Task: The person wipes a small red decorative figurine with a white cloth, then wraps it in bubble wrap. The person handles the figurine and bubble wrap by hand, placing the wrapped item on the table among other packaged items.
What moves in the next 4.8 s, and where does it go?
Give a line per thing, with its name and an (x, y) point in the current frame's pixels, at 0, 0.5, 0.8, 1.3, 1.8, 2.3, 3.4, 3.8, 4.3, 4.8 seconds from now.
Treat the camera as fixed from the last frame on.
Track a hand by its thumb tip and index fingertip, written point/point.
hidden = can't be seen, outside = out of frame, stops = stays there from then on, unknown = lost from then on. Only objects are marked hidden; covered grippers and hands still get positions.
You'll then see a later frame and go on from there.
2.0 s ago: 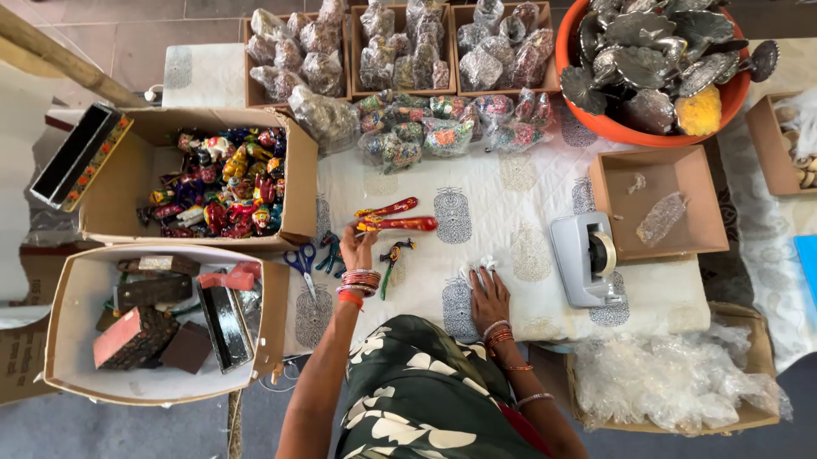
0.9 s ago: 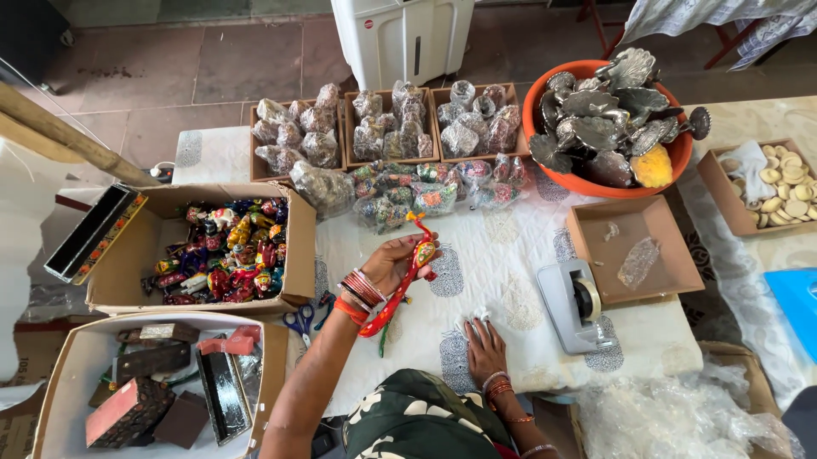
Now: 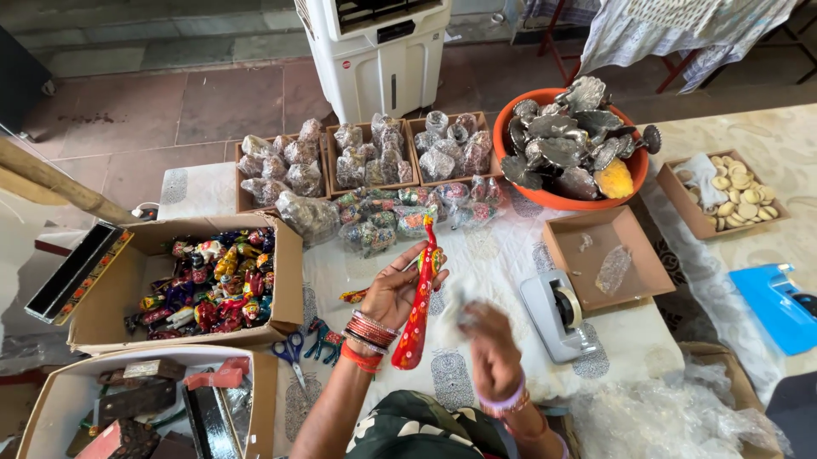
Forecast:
large red peacock figurine: (421, 296) (435, 312) (418, 291) (416, 289) (417, 306) (424, 314) (425, 317) (413, 303) (410, 293) (429, 317)
white cloth: (456, 312) (435, 266) (404, 338) (406, 325) (407, 265) (412, 258) (431, 286) (418, 326) (412, 321) (425, 288)
left hand: (414, 269)/(425, 245) (423, 286)/(424, 248) (405, 275)/(397, 242) (402, 282)/(398, 251) (407, 284)/(398, 256) (412, 293)/(402, 268) (389, 285)/(406, 266) (398, 283)/(394, 261) (371, 267)/(390, 253) (392, 278)/(415, 267)
right hand: (475, 335)/(462, 325) (462, 292)/(439, 275) (429, 353)/(407, 345) (436, 343)/(406, 321) (431, 284)/(410, 255) (424, 278)/(411, 261) (436, 305)/(425, 291) (431, 338)/(412, 324) (437, 332)/(407, 324) (448, 299)/(422, 287)

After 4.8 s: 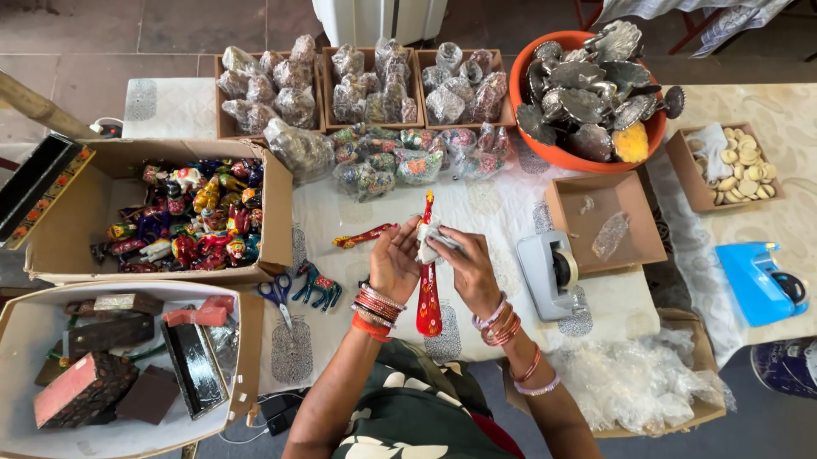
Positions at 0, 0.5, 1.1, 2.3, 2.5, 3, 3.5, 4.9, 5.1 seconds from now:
large red peacock figurine: (428, 272) (432, 281) (431, 280) (449, 263) (455, 268) (456, 268) (450, 263) (444, 257) (438, 248)
white cloth: (430, 242) (447, 225) (447, 238) (467, 247) (464, 233) (462, 236) (460, 246) (456, 251) (443, 261)
left hand: (393, 229)/(417, 220) (428, 254)/(435, 232) (429, 257)/(433, 235) (444, 274)/(446, 252) (447, 279)/(454, 257) (446, 277)/(454, 254) (441, 272)/(446, 247) (435, 266)/(442, 241) (427, 261)/(437, 236)
right hand: (452, 255)/(427, 241) (467, 243)/(456, 220) (465, 248)/(457, 238) (478, 263)/(476, 247) (483, 253)/(475, 244) (480, 249)/(476, 240) (480, 254)/(477, 246) (469, 263)/(464, 255) (464, 269)/(450, 269)

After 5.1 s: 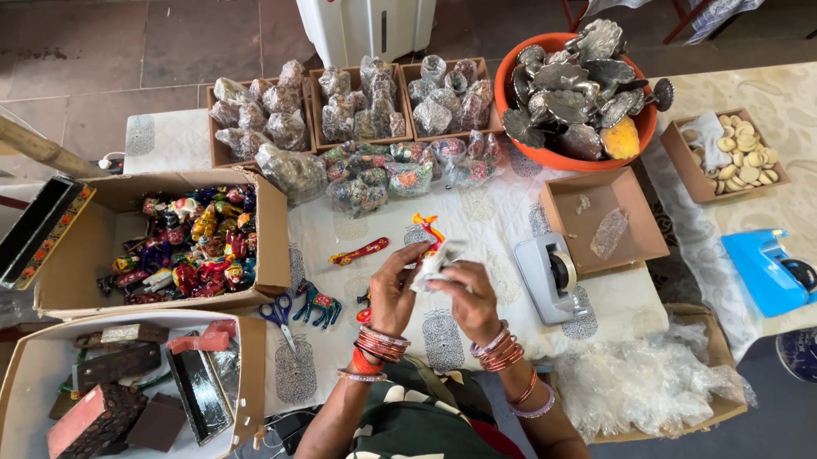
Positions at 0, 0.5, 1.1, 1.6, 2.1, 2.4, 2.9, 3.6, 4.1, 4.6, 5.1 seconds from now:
large red peacock figurine: (428, 255) (422, 254) (422, 256) (425, 253) (416, 285) (435, 279) (439, 274) (441, 272) (445, 278) (443, 274) (433, 258)
white cloth: (434, 268) (430, 267) (427, 275) (433, 266) (448, 249) (442, 238) (462, 236) (448, 245) (436, 249) (459, 258) (428, 270)
left hand: (418, 269)/(425, 243) (418, 267)/(417, 246) (419, 268)/(414, 246) (419, 268)/(419, 246) (436, 278)/(440, 263) (436, 281)/(442, 262) (443, 279)/(444, 269) (457, 293)/(441, 261) (446, 294)/(442, 272) (438, 285)/(439, 265) (432, 287)/(426, 252)
right hand: (456, 274)/(441, 275) (451, 277)/(434, 280) (446, 285)/(428, 282) (444, 286)/(429, 280) (472, 256)/(466, 242) (457, 244)/(447, 226) (475, 247)/(467, 228) (464, 252)/(456, 237) (462, 263)/(456, 246) (473, 265)/(469, 250) (444, 278)/(437, 262)

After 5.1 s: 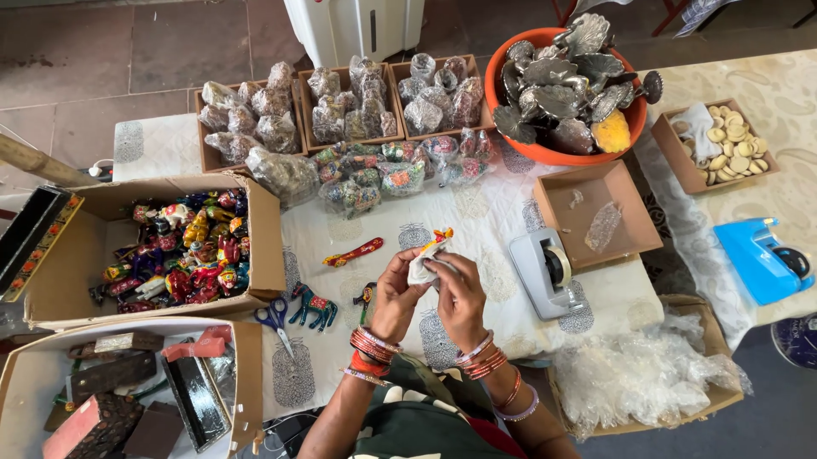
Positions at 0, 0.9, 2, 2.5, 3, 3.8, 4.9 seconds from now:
large red peacock figurine: (428, 256) (425, 288) (427, 269) (435, 290) (433, 289) (422, 305) (418, 298)
white cloth: (423, 269) (435, 252) (429, 258) (430, 252) (422, 253) (431, 243) (429, 253)
left hand: (428, 285)/(421, 250) (418, 275)/(413, 248) (433, 281)/(419, 255) (428, 279)/(419, 253) (430, 282)/(419, 259) (414, 273)/(425, 262) (401, 263)/(417, 256)
right hand: (438, 276)/(431, 260) (446, 261)/(438, 245) (449, 270)/(438, 258) (447, 271)/(435, 258) (445, 274)/(432, 256) (450, 272)/(434, 242) (445, 277)/(432, 251)

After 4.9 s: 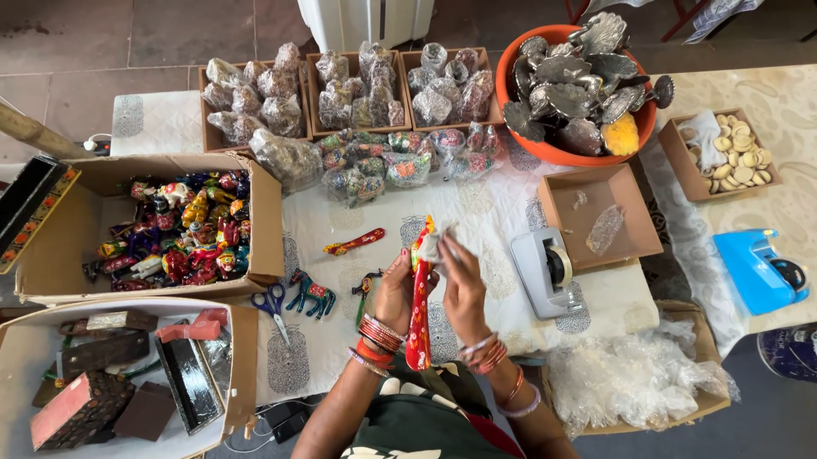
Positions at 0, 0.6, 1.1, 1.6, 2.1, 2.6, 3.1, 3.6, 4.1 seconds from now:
large red peacock figurine: (420, 291) (426, 293) (405, 275) (409, 276) (423, 295) (397, 275) (420, 290) (412, 274) (411, 282)
white cloth: (434, 246) (419, 254) (408, 297) (412, 289) (430, 270) (427, 330) (415, 268) (440, 308) (417, 282)
left hand: (404, 254)/(421, 248) (393, 254)/(421, 245) (374, 246)/(396, 246) (380, 242)/(402, 241) (412, 257)/(419, 252) (376, 243)/(382, 228) (394, 249)/(407, 245) (382, 243)/(393, 239) (379, 246)/(396, 233)
right hand: (448, 271)/(438, 244) (440, 279)/(420, 260) (434, 327)/(407, 301) (444, 311)/(412, 299) (448, 297)/(419, 281) (456, 337)/(427, 333) (441, 288)/(412, 269) (469, 318)/(440, 313) (442, 287)/(420, 273)

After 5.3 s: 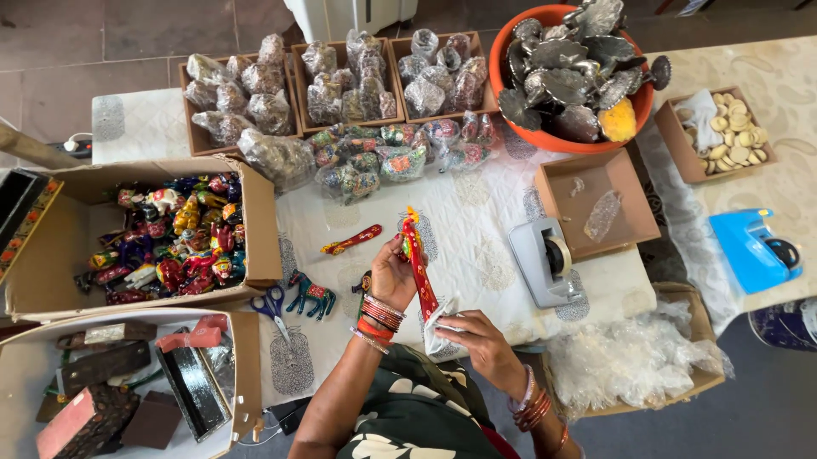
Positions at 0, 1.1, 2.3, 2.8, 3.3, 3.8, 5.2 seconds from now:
large red peacock figurine: (419, 270) (426, 250) (431, 259) (414, 244) (416, 254) (422, 246) (425, 242)
white cloth: (443, 331) (440, 276) (451, 262) (429, 325) (494, 252) stops
left hand: (396, 238)/(400, 244) (411, 251)/(409, 233) (434, 270)/(425, 250) (398, 247)/(384, 217) (401, 251)/(401, 229) (387, 271)/(386, 254) (383, 284)/(381, 263)
right hand: (469, 343)/(436, 331) (466, 292)/(441, 269) (458, 270)/(451, 261) (437, 325)/(428, 324) (442, 271)/(436, 247) (448, 257)/(441, 242) (444, 244)/(434, 233)

